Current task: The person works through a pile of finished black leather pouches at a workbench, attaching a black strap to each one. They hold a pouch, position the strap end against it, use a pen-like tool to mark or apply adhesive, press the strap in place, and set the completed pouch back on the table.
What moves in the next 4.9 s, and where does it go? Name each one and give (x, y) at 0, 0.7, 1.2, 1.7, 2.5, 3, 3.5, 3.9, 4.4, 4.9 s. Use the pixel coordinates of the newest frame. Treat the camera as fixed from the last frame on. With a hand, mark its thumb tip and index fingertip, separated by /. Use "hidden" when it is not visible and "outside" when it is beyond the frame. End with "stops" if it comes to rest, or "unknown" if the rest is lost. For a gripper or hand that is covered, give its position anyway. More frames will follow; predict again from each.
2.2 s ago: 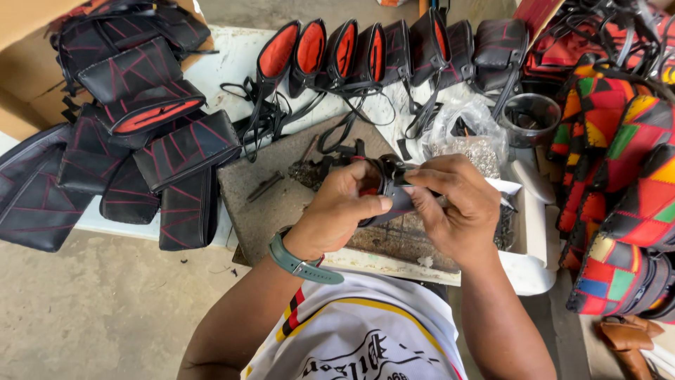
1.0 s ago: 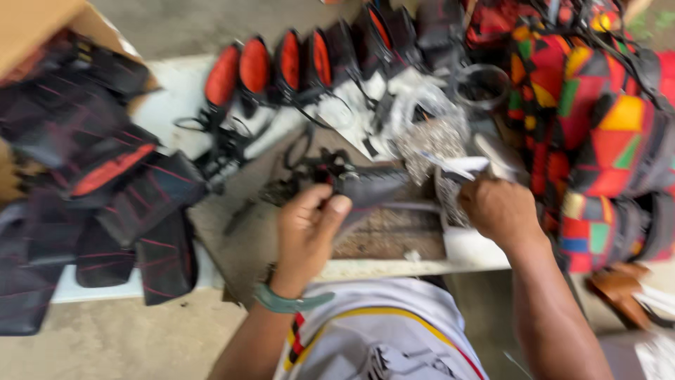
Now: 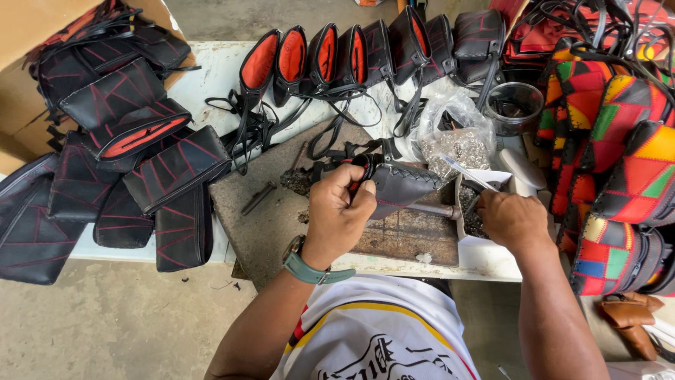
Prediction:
black leather pouch with wrist strap: (392, 185) (389, 185) (397, 184) (403, 183) (407, 185) (408, 189) (402, 186) (402, 182) (411, 184) (402, 175)
left hand: (373, 184)/(371, 187) (370, 181)/(367, 186) (377, 178)/(374, 183) (384, 182)/(381, 184) (390, 184)/(385, 183) (398, 192)/(397, 186) (401, 195)/(399, 190) (391, 174)/(386, 182) (401, 192)/(402, 190) (406, 206)/(408, 194)
right hand: (481, 208)/(486, 208) (483, 214)/(485, 211) (483, 210)/(490, 211) (485, 211)/(486, 214) (489, 213)/(487, 213) (426, 192)/(435, 182) (415, 191)/(424, 181) (434, 195)/(447, 191) (420, 192)/(457, 176) (417, 202)/(460, 172)

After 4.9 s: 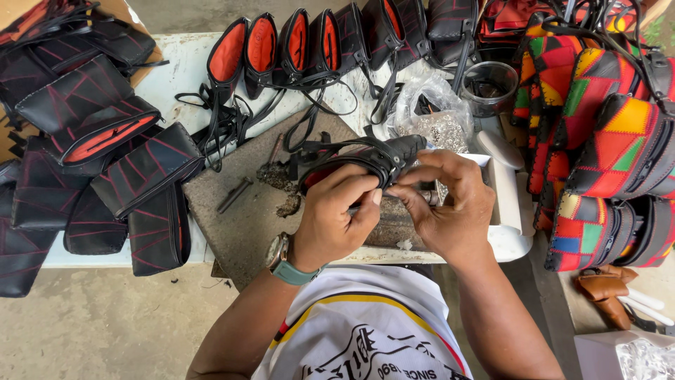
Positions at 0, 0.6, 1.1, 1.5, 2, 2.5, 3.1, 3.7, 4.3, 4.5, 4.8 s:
black leather pouch with wrist strap: (371, 160) (357, 162) (362, 176) (359, 179) (356, 183) (332, 275) (294, 322) (248, 290) (243, 294) (240, 294) (246, 293)
gray rectangular work mat: (269, 195) (269, 195) (269, 195) (269, 195) (269, 195) (269, 195) (285, 177) (282, 160) (275, 163) stops
short metal punch: (234, 195) (234, 195) (234, 195) (234, 195) (234, 195) (234, 195) (234, 195) (234, 195) (245, 148) (233, 145) (216, 246)
left hand: (376, 192)/(378, 180) (381, 200)/(389, 189) (334, 171)/(347, 168) (349, 166)/(352, 166) (344, 160)/(341, 170) (344, 232)/(348, 235) (270, 246)/(262, 233) (244, 199)/(236, 193) (243, 157)/(243, 150) (243, 154)/(240, 140) (243, 253)/(242, 247)
right hand: (390, 187)/(428, 154) (400, 191)/(430, 130) (372, 171)/(386, 130) (368, 154)/(377, 141) (366, 174)/(373, 148) (373, 318)/(360, 259) (327, 355)/(319, 317) (269, 318)/(267, 292) (276, 313)/(273, 289) stops

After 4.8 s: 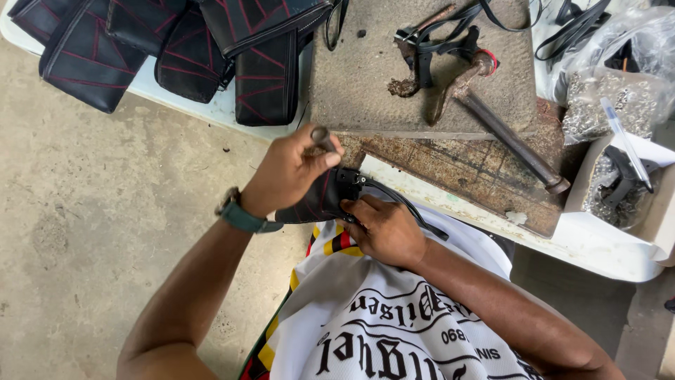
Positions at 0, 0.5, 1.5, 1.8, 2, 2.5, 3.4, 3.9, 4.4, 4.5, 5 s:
black leather pouch with wrist strap: (322, 198) (333, 205) (331, 196) (335, 193) (336, 193) (335, 199) (339, 210) (327, 199) (342, 191) (342, 190) (335, 203)
short metal punch: (324, 141) (335, 179) (337, 172) (340, 168) (340, 168) (336, 168) (422, 160) (258, 143) (333, 163) (331, 161) (335, 174)
metal-handled hammer: (496, 127) (496, 127) (498, 98) outside (641, 152) (495, 105) (510, 123) stops
left hand: (339, 159)/(338, 151) (341, 184)/(341, 171) (343, 178)/(339, 162) (343, 173)/(341, 158) (343, 175)/(339, 159) (341, 178)/(339, 164) (430, 163)/(431, 164) (265, 138)/(268, 136) (343, 177)/(340, 163) (342, 177)/(339, 163) (340, 185)/(341, 174)
right hand: (343, 226)/(346, 205) (342, 227)/(346, 206) (504, 121)/(519, 98) outside (519, 152)/(525, 128) (508, 125)/(514, 94) (368, 223)/(363, 207) (348, 218)/(343, 214) (342, 231)/(320, 217) (341, 232)/(319, 217) (358, 215)/(360, 191)

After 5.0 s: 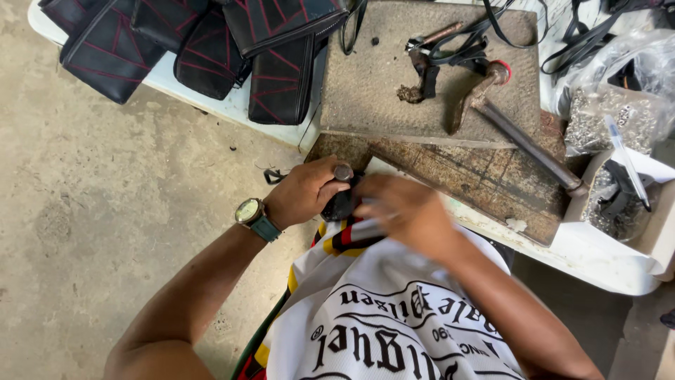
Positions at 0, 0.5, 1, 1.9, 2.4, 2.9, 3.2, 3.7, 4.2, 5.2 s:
black leather pouch with wrist strap: (340, 203) (341, 197) (339, 200) (343, 198) (374, 203) (508, 69) (525, 24) (503, 38) (493, 26) outside
short metal punch: (342, 173) (348, 168) (348, 167) (339, 167) (378, 77) (366, 78) stops
metal-handled hammer: (514, 134) (586, 82) (409, 165) (538, 147) stops
left hand: (345, 185)/(347, 175) (348, 180)/(344, 171) (347, 180)/(355, 168) (342, 179)/(345, 170) (363, 83)/(362, 82) (497, 92)/(515, 55) (509, 28)/(512, 1) (477, 26)/(484, 15) (483, 41)/(482, 10) (451, 103)/(454, 91)
right hand: (362, 214)/(365, 191) (571, 122)/(575, 119) (445, 179)/(452, 165) (362, 229)/(333, 218) (434, 214)/(455, 195) (506, 114)/(480, 112) (630, 120)/(551, 109) (542, 155)/(547, 110) (576, 118)/(548, 93) outside

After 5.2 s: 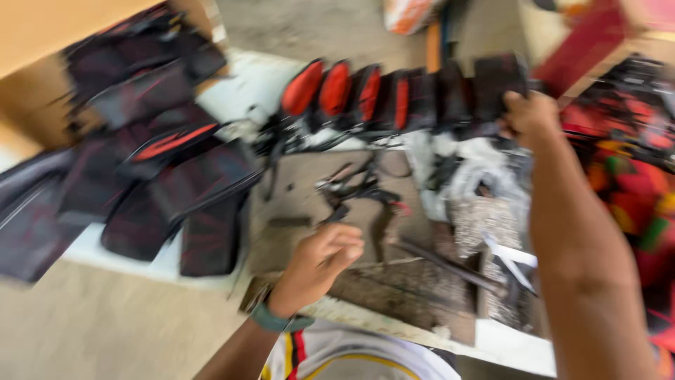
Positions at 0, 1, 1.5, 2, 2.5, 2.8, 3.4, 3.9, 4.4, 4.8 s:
black leather pouch with wrist strap: (500, 87) (517, 141) stops
black leather pouch with red stitching: (206, 182) (220, 110) (283, 159) (434, 313) (417, 236) (416, 239) (417, 235) (411, 232) (423, 236) (431, 238)
clear ballpoint pen: (512, 266) (512, 266) (512, 266) (512, 266) (501, 258) (510, 244) (546, 273) (432, 226) (457, 214) (447, 203)
small black leather tab: hidden hidden hidden hidden hidden hidden (479, 252) (434, 264) (431, 244) (424, 241)
left hand: (355, 250)/(357, 234) (240, 151)/(204, 77) (291, 199)/(269, 109) (398, 271)/(385, 270) (401, 256)/(390, 258) (393, 266)/(402, 251) (379, 225)/(404, 221) (400, 230)/(418, 230) (415, 239)/(417, 223) (396, 216)/(394, 230)
right hand: (502, 90)/(501, 99) (481, 194)/(489, 187) (433, 243)/(443, 219) (408, 323)/(435, 303) (515, 274)/(518, 253) (527, 272)/(525, 262) (480, 268)/(480, 259) (442, 255)/(439, 231) (432, 243)/(430, 223) (434, 230)/(428, 214)

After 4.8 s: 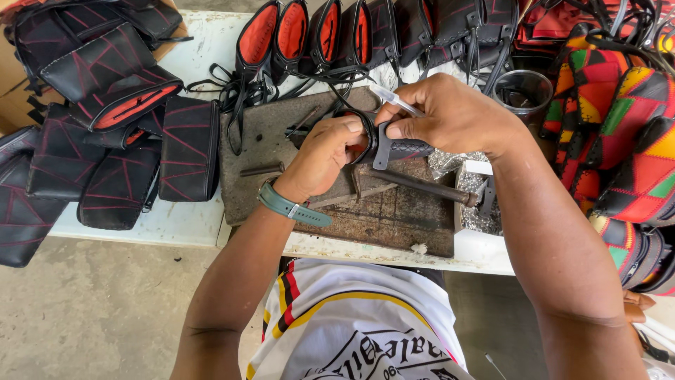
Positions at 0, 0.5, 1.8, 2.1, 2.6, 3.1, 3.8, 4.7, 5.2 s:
black leather pouch with red stitching: (385, 137) (368, 131) (381, 134) (378, 134) (365, 133) (360, 134) (363, 138) stops
clear ballpoint pen: (397, 101) (526, 80) (438, 149) (435, 150) (492, 191) (464, 199) (471, 212) (492, 234) (463, 234)
small black leather tab: (383, 147) (369, 140) (384, 148) (380, 146) (377, 154) (393, 163) (396, 164) (393, 153) (394, 154)
left hand: (352, 126)/(354, 142) (368, 142)/(375, 124) (374, 142)/(383, 131) (378, 147)/(383, 125) (375, 151)/(379, 135) (390, 159)/(389, 155) (393, 163)/(393, 160) (392, 152)/(386, 141) (392, 153)/(381, 149)
right hand: (390, 133)/(383, 120) (441, 103)/(445, 104) (390, 159)/(394, 169) (387, 163)/(392, 170) (448, 173)/(452, 168) (412, 165)/(422, 165) (415, 174)/(433, 177) (425, 200)/(438, 196) (407, 194)/(417, 193)

